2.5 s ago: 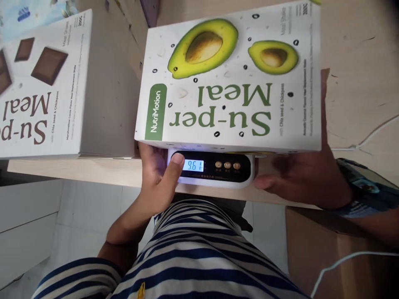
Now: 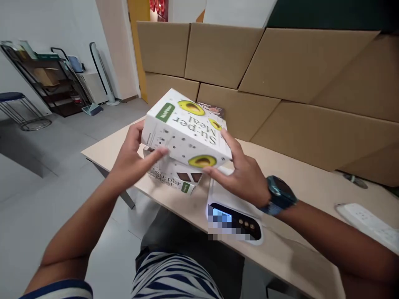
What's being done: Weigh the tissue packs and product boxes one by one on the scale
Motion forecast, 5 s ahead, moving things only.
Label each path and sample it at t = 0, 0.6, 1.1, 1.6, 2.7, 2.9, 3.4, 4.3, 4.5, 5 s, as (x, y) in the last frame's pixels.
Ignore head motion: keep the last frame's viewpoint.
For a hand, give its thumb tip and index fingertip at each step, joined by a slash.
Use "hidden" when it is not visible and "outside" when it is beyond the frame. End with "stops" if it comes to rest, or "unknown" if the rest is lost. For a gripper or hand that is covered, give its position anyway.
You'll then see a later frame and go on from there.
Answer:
large avocado Su-per Meal box: (186, 133) (181, 135) (183, 130) (260, 180) (259, 175) (259, 175) (259, 175) (311, 190) (302, 165) (302, 167)
left hand: (164, 157)/(155, 132) (122, 190)/(114, 176) (138, 134)/(146, 125) (228, 206)/(230, 179) (223, 198)/(223, 171) (222, 197)/(221, 170) (224, 198)/(222, 172) (286, 238)/(280, 200) (251, 237)/(266, 210) (139, 154)/(146, 139)
right hand: (205, 172)/(227, 126) (230, 181)/(235, 156) unknown

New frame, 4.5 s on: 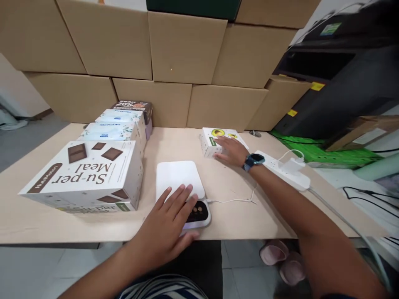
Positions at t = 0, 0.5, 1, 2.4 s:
large avocado Su-per Meal box: (221, 141) (214, 147) stops
chocolate Su-per Meal box: (86, 173) (86, 173) (182, 167) (194, 172)
left hand: (196, 233)/(200, 199) (5, 218)/(31, 181) (189, 282)/(144, 201) (182, 218)/(163, 176)
right hand: (215, 154)/(214, 142) (148, 190)/(147, 149) (202, 222)/(208, 184) (221, 211)/(227, 163)

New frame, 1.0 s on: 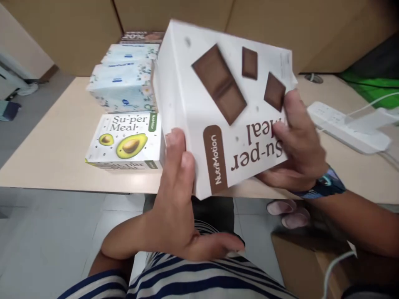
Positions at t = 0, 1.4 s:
chocolate Su-per Meal box: (228, 108) (225, 125)
left hand: (236, 231)/(189, 149) (214, 174)/(187, 130)
right hand: (239, 178)/(276, 128) (260, 167)/(280, 108)

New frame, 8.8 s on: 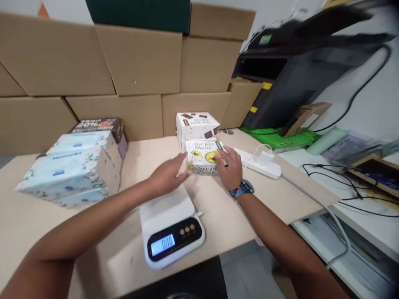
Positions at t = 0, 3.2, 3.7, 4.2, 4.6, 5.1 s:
small avocado Su-per Meal box: (203, 157) (197, 109) (204, 119) (204, 119) (204, 119) hidden
blue floral Manhua tissue pack: (67, 174) (67, 174) (67, 174) (169, 196) (170, 192) (171, 191)
right hand: (215, 154)/(215, 151) (207, 113)/(217, 101) (207, 150)/(215, 132) (186, 226)/(190, 171) (191, 223)/(193, 170) (192, 222)/(190, 162)

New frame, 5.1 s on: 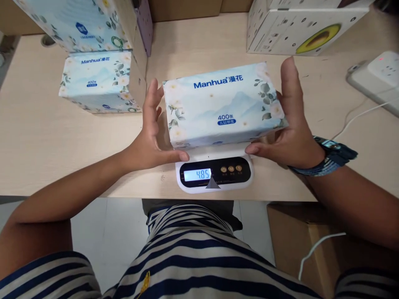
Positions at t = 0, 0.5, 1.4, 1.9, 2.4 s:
blue floral Manhua tissue pack: (223, 105) (223, 108) (223, 108) (223, 108) (228, 91)
left hand: (184, 171)/(157, 80) (189, 166)/(163, 79) (187, 176)/(165, 78) (182, 177)/(163, 79) (171, 164)/(151, 78)
right hand: (246, 160)/(276, 51) (245, 160)/(276, 48) (243, 169)/(277, 57) (239, 161)/(283, 33) (254, 135)/outside

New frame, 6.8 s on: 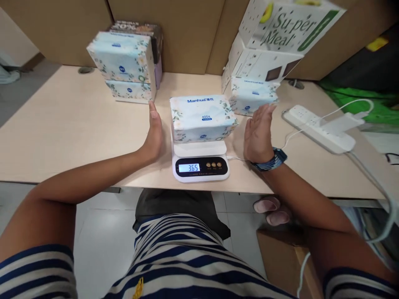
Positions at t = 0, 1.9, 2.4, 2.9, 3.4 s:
left hand: (151, 107)/(149, 100) (168, 124)/(183, 117) unknown

